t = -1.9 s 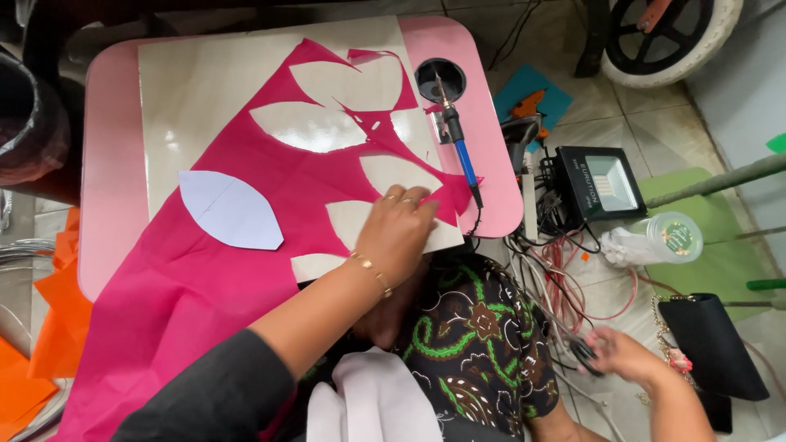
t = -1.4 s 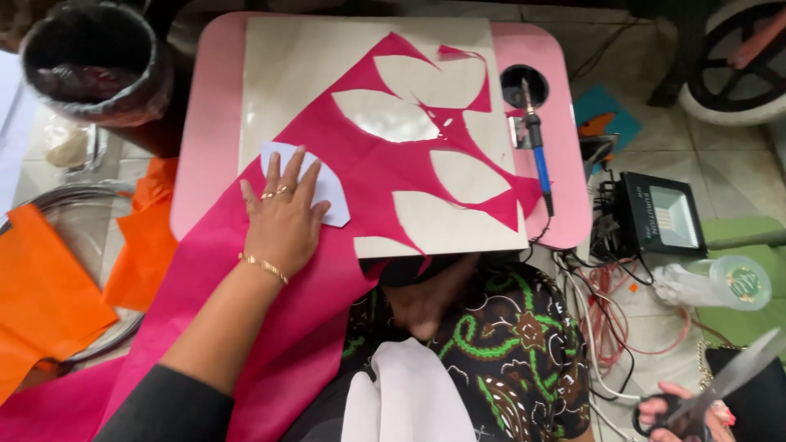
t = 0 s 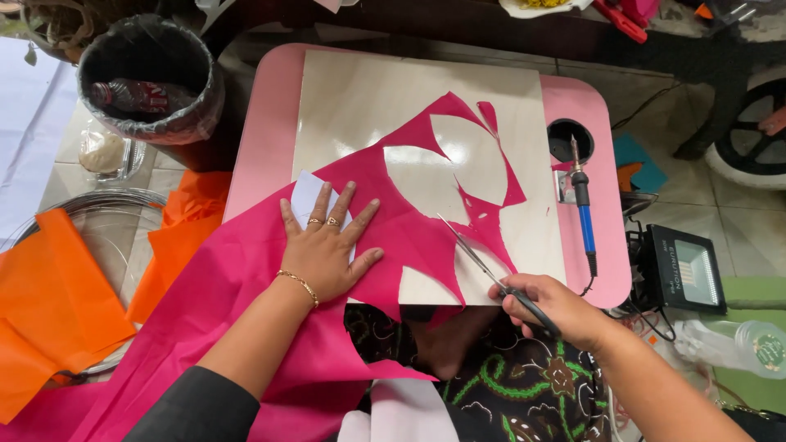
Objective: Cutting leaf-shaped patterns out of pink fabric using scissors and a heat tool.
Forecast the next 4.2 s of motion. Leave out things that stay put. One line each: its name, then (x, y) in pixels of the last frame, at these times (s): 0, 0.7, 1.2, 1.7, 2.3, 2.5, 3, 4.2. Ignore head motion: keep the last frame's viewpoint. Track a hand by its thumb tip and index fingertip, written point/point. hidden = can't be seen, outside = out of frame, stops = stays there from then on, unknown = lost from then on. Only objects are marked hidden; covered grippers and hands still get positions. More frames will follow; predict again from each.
large pink fabric sheet: (252, 289) (238, 299) (219, 319) (226, 316) (228, 316) (224, 317) (242, 304) (251, 293)
white paper leaf template: (317, 206) (316, 209) (311, 228) (309, 229) (309, 232) (308, 231) (325, 204) (385, 186)
black-handled scissors: (504, 285) (495, 286) (427, 227) (476, 210) (424, 111) (435, 130) (477, 380) (529, 283)
pink fabric scrap with cutouts: hidden hidden (454, 164) (454, 164) (464, 161) (473, 174) (488, 367) (527, 340)
left hand: (381, 250)/(377, 203) (374, 259)/(374, 211) (366, 289)/(370, 237) (365, 290)/(369, 238) (366, 290)/(369, 238) (366, 286)/(369, 236) (390, 249)/(385, 202) (389, 240)/(388, 196)
right hand: (499, 296)/(491, 300) (495, 293)/(487, 306) (412, 235)/(426, 251) (465, 257)/(483, 222) (449, 145)/(436, 111) (459, 166)/(447, 129) (480, 424)/(486, 378) (519, 331)/(533, 287)

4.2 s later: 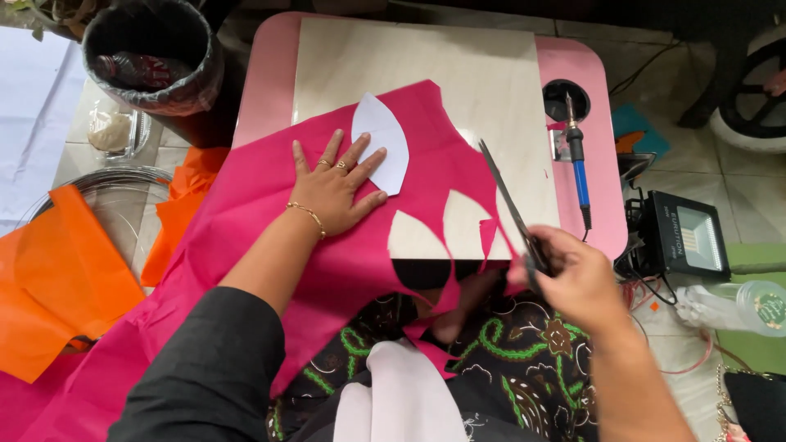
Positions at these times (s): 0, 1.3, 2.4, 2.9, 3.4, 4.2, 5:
large pink fabric sheet: (252, 246) (272, 244) hidden (276, 249) (272, 230) (273, 233) (281, 223)
white paper leaf template: (379, 144) (380, 166) hidden (382, 158) (391, 126) (382, 119) (414, 112)
black-handled scissors: (521, 230) (536, 262) (489, 249) (480, 254) (514, 332) (534, 347) (521, 318)
left hand: (384, 195)/(383, 153) (358, 213)/(378, 173) unknown
right hand: (512, 276)/(525, 234) (556, 290)/(536, 265) (491, 275)/(491, 264) (493, 287)/(490, 268) (554, 359)/(528, 327) (536, 390)/(562, 342) (491, 261)/(495, 235)

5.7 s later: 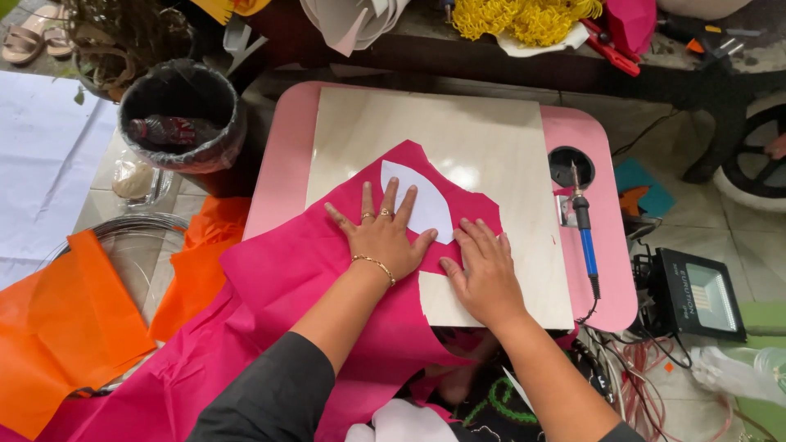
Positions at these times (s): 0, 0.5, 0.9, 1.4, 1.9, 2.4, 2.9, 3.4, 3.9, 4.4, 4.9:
large pink fabric sheet: (295, 289) (311, 278) stops
white paper leaf template: (416, 200) (426, 196) (431, 192) stops
left hand: (430, 230)/(411, 189) (452, 222)/(414, 182) (463, 214)/(422, 174) (445, 210)/(423, 173) (445, 209)/(416, 174) (449, 212)/(416, 171) (448, 212)/(416, 172) (449, 212)/(416, 171) (454, 216)/(416, 171) (457, 215)/(430, 174) (460, 214)/(434, 176)
right hand: (440, 260)/(453, 235) (490, 236)/(489, 221) (491, 236)/(490, 224) (458, 233)/(459, 215) (457, 232)/(458, 216) (457, 230)/(458, 216) (460, 230)/(458, 216) (459, 229)/(458, 216) (494, 222)/(492, 203) (510, 217)/(498, 204) (640, 240)/(597, 230)

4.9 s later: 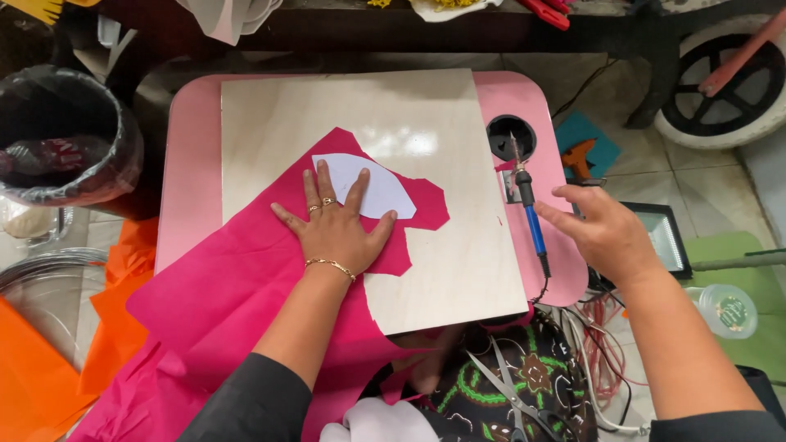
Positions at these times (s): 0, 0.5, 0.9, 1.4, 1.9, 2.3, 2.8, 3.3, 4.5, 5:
large pink fabric sheet: (239, 295) (239, 295) (239, 295) (239, 295) (239, 295) (239, 295) (239, 295) (228, 314) (234, 304) (234, 304)
white paper leaf template: (366, 187) (366, 187) (366, 187) (366, 187) (366, 187) (366, 187) (366, 187) (379, 210) stops
blue soldering iron: (529, 206) (529, 204) (547, 207) (603, 179) (422, 133) (390, 124) (494, 113) (648, 159) (416, 131) (415, 130)
left hand: (394, 213)/(363, 171) (393, 214)/(365, 173) (392, 214)/(363, 172) (388, 214)/(352, 171) (383, 217)/(344, 174) (382, 215)/(336, 174) (391, 220)/(341, 173) (398, 244)/(359, 189) (391, 243)/(355, 190) (392, 243)/(354, 187)
right hand: (584, 210)/(540, 207) (533, 205)/(513, 206) (546, 203)/(536, 196) (572, 171)/(582, 152) (396, 135)/(403, 125) (361, 129)/(364, 122) (467, 102)/(471, 99) (684, 174)/(672, 162) (380, 144)/(386, 135) (384, 138)/(393, 133)

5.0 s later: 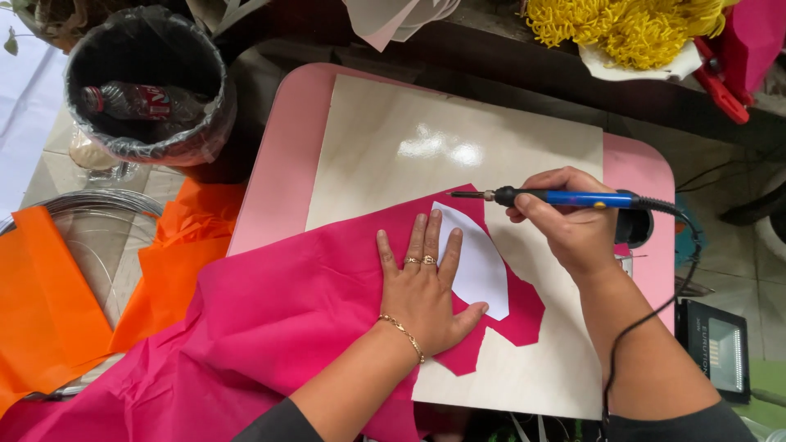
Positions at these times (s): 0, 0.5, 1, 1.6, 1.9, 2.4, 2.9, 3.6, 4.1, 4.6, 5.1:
blue soldering iron: (553, 198) (541, 218) (542, 218) (539, 217) (536, 216) (534, 214) (534, 214) (535, 215) stops
left hand: (485, 309)/(455, 233) (484, 308)/(445, 224) (479, 292)/(446, 224) stops
right hand: (516, 197)/(527, 194) (518, 213)/(527, 214) (522, 212)/(530, 213) (514, 212)/(523, 212) (511, 212)/(520, 210) (508, 211)/(519, 209) (509, 212)/(521, 208) (509, 213)/(521, 209) (511, 213)/(522, 210) stops

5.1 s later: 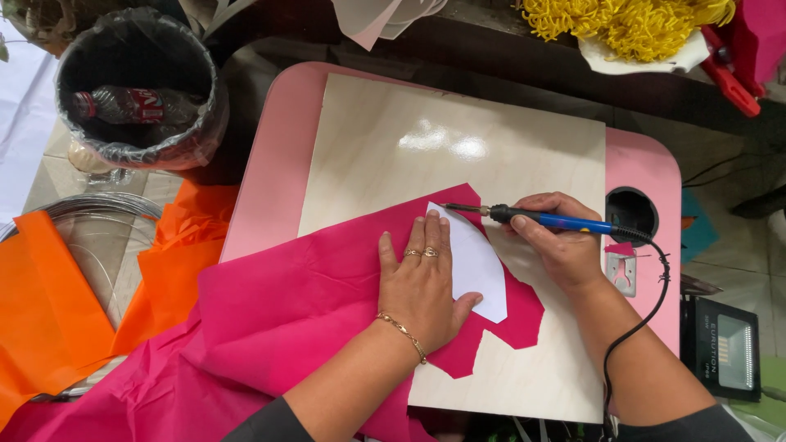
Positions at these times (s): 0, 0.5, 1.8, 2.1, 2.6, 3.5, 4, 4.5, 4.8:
blue soldering iron: (538, 219) (542, 220) (543, 221) (546, 223) (549, 225) (552, 227) (557, 231) stops
right hand: (512, 217)/(522, 214) (515, 220)/(525, 217) (520, 222)/(530, 215) (520, 224)/(529, 217) (524, 225)/(531, 218) (525, 229)/(534, 220) (530, 233)/(539, 224) stops

